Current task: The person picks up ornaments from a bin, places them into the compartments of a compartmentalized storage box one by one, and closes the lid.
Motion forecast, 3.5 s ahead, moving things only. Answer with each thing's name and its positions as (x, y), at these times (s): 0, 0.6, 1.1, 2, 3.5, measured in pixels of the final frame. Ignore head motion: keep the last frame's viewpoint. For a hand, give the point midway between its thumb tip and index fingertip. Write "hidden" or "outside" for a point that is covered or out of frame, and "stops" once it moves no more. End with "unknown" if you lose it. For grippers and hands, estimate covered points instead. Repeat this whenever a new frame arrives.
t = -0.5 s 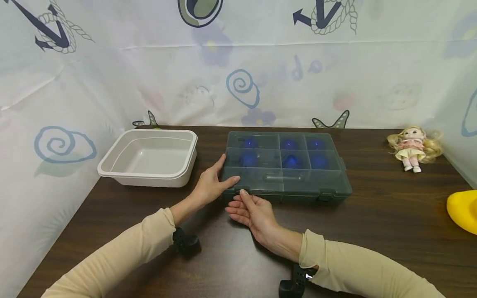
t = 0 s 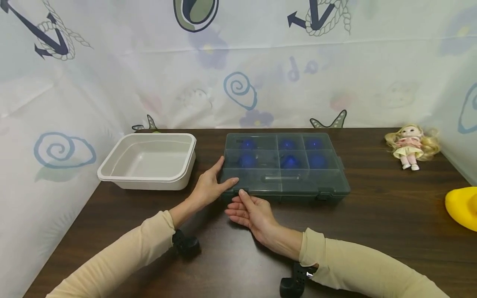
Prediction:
left hand: (223, 166) (285, 170) (311, 184) stops
right hand: (231, 195) (276, 209) (321, 204) stops

